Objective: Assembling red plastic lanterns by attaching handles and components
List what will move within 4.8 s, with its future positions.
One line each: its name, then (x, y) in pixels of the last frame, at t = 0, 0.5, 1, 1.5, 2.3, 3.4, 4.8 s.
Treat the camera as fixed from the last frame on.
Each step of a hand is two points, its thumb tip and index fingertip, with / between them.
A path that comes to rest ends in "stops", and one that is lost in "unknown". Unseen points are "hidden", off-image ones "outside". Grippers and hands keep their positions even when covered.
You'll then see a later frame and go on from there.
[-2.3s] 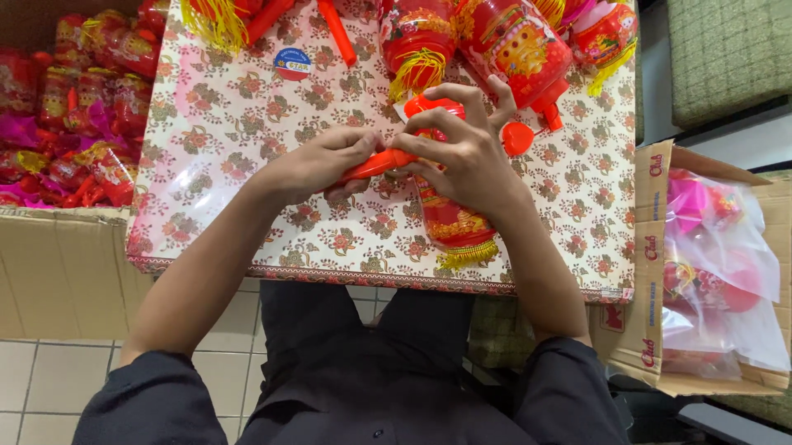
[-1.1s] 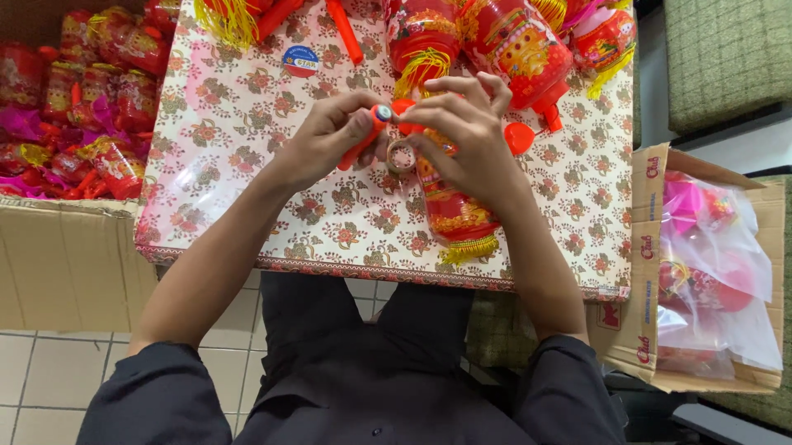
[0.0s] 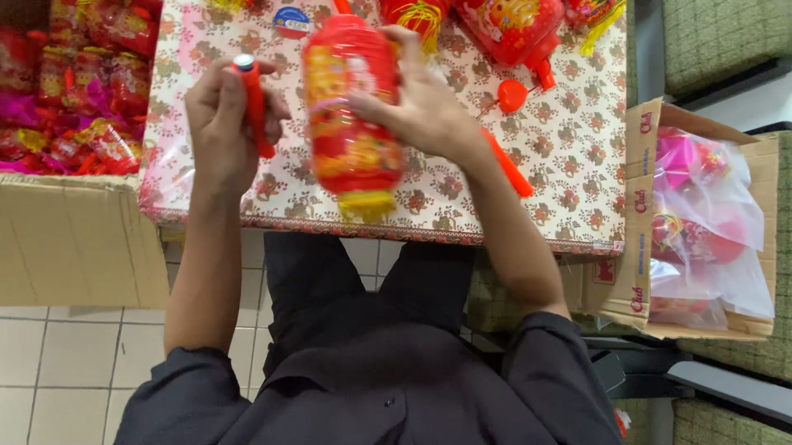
large red lantern with yellow tassel: (353, 109) (302, 108) (278, 93) stops
red plastic handle tube: (255, 109) (234, 153) (363, 131) (372, 134) (388, 136) (392, 137) (358, 147)
blue battery: (244, 62) (231, 111) (371, 126) (390, 122) (400, 108) (391, 110) (391, 110)
blue battery: hidden hidden hidden hidden hidden (429, 93) (401, 110)
left hand: (229, 73)/(270, 71) (218, 126)/(258, 117) (365, 134)/(378, 119) (380, 135)/(392, 133) (382, 144)/(395, 121) (396, 144)/(397, 124) (358, 153)/(375, 149)
right hand: (345, 104)/(372, 38) (294, 91)/(338, 24) (378, 136)/(377, 118) (398, 120)/(397, 107) (410, 104)/(410, 95) (415, 85)/(423, 87) (365, 67)/(350, 59)

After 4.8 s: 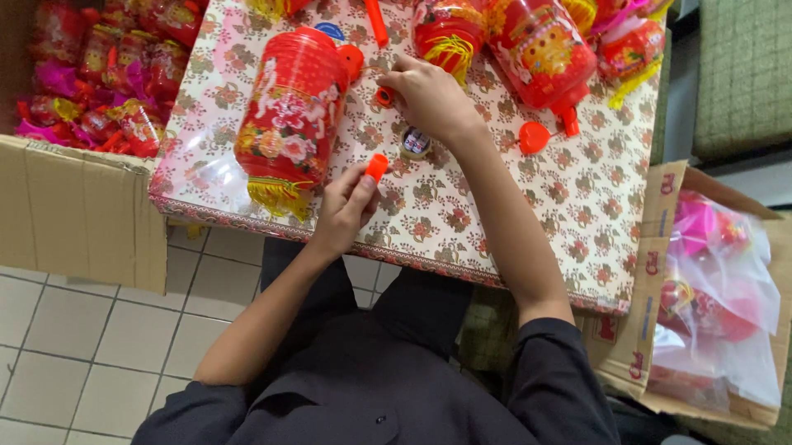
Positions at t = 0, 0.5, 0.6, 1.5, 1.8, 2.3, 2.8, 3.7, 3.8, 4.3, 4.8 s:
red plastic handle tube: (372, 172) (345, 125) (350, 128) (369, 169) (357, 178) (352, 183) (353, 186) (351, 185) (352, 187) (347, 178) (352, 179)
small red handle cap: (384, 95) (376, 111) (376, 125) (381, 135) (374, 156) (369, 162) (367, 165) (371, 160) (371, 161) (371, 149) (369, 156)
left hand: (371, 179)/(389, 176) (345, 144)/(336, 127) (352, 147)/(345, 126) (367, 180)/(360, 152) (351, 185)/(352, 162) (345, 188)/(346, 168) (343, 187)/(348, 171) (327, 180)/(330, 172) (329, 182)/(330, 174) (301, 167)/(309, 166) (324, 185)/(299, 140)
right hand: (393, 94)/(379, 84) (384, 118)/(378, 105) (380, 129)/(377, 113) (386, 141)/(387, 126) (373, 163)/(373, 150) (370, 168)/(368, 156) (371, 173)/(368, 161) (366, 171)/(365, 154) (364, 170)/(365, 153) (369, 162)/(371, 144) (367, 163)/(370, 142)

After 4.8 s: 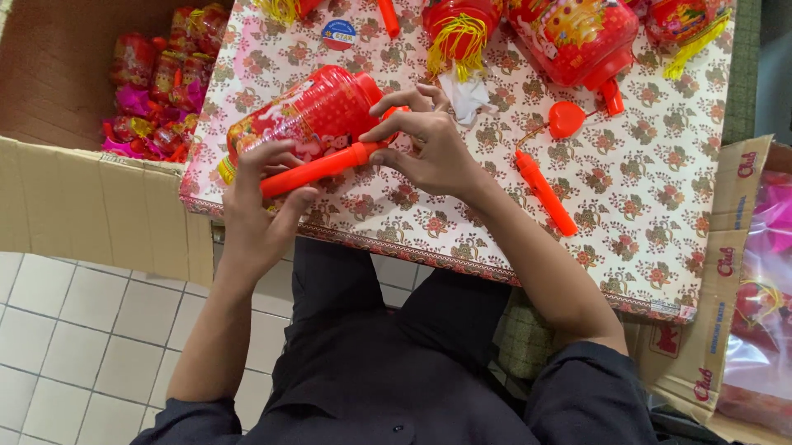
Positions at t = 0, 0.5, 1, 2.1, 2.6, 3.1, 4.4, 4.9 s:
large red lantern with yellow tassel: (303, 121) (303, 121) (303, 121) (303, 121) (304, 116) (327, 126) (333, 117) (317, 108)
red plastic handle tube: (309, 173) (315, 169) (322, 166) (352, 179) (374, 140) (374, 140) (374, 140) hidden
small red handle cap: (366, 151) (369, 151) (375, 146) (377, 143) (391, 117) (391, 117) (391, 117) hidden
white tissue: (467, 96) (467, 96) (467, 96) (467, 96) (467, 96) (460, 90) (303, 115) (304, 75)
left hand: (315, 182)/(287, 139) (308, 175)/(300, 165) (314, 178)/(312, 159) (348, 232)/(327, 155) (308, 127)/(262, 69) (279, 130)/(320, 128) (296, 132)/(292, 83) (276, 128)/(313, 109)
right hand: (365, 159)/(368, 137) (366, 154)/(371, 139) (371, 152)/(377, 134) (382, 139)/(377, 133) (393, 119)/(387, 108) (458, 115)/(477, 89) (291, 232)/(309, 130) (301, 162)/(322, 89)

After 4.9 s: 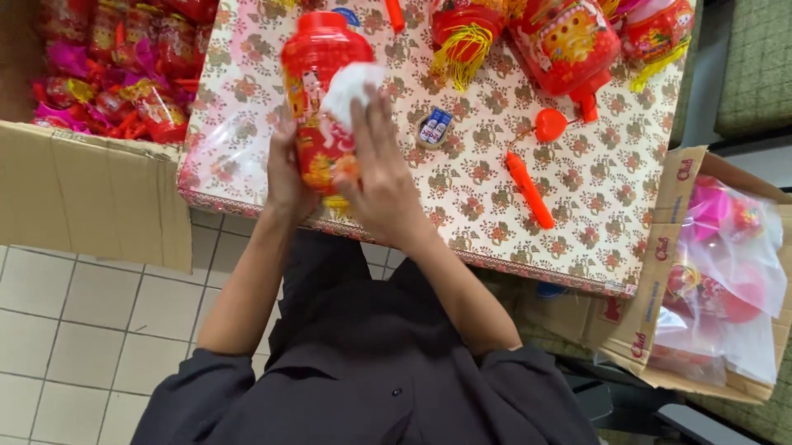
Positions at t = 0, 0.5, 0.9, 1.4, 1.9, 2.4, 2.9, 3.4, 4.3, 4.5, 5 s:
large red lantern with yellow tassel: (329, 105) (353, 136) (330, 115) (353, 158) (352, 152) (355, 159) (338, 144) (355, 168) (338, 173) (345, 151) (336, 130)
white tissue: (351, 93) (408, 72) (330, 114) (410, 92) (411, 133) (381, 144) (343, 154) (412, 101) (400, 132) (405, 81) (349, 189)
left hand: (295, 128)/(327, 107) (318, 147)/(326, 109) (292, 117)/(328, 99) (312, 158)/(348, 137) (329, 156)/(326, 87) (317, 140)/(343, 118) (295, 140)/(331, 120) (316, 159)/(358, 139) (296, 153)/(320, 165) (315, 135)/(346, 124) (296, 116)/(327, 98)
right hand: (339, 171)/(360, 103) (385, 141)/(411, 85) (344, 218)/(336, 126) (389, 186)/(404, 103) (360, 246)/(397, 153) (390, 232)/(383, 151) (348, 242)/(352, 163) (382, 185)/(416, 111) (365, 241)/(392, 144) (383, 175)/(402, 96) (347, 269)/(352, 195)

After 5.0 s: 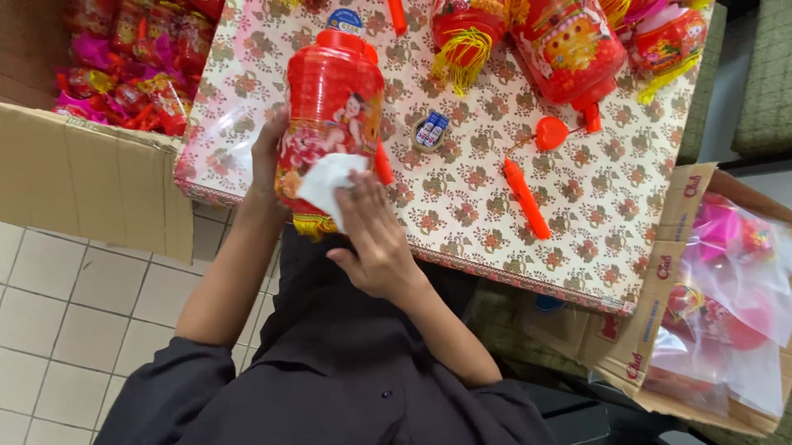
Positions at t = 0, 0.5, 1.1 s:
large red lantern with yellow tassel: (329, 124) (319, 113) (296, 106)
white tissue: (332, 183) (379, 98) (357, 140)
left hand: (288, 108)/(322, 91) (273, 104)/(311, 84) (238, 98)/(293, 73)
right hand: (327, 263)/(337, 189) (366, 138)/(374, 99) (363, 147)/(362, 137)

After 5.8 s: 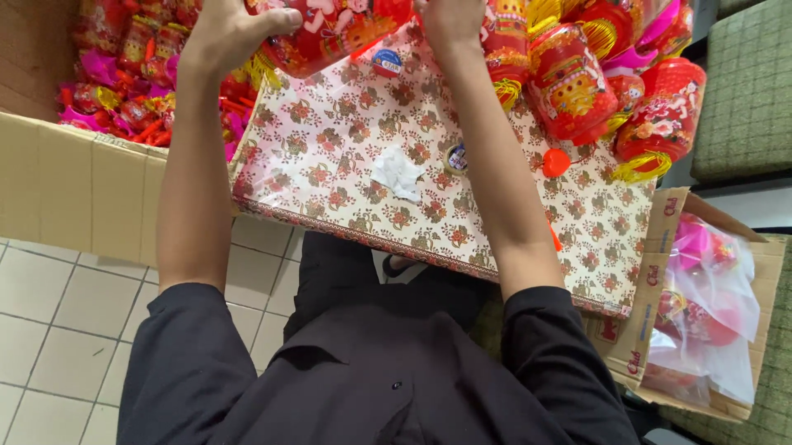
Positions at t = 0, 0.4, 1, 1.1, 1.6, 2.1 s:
large red lantern with yellow tassel: hidden outside (345, 4) (336, 4) (328, 6) (320, 26)
red plastic handle tube: (369, 46) (369, 46) (369, 46) (369, 46) (375, 66) outside

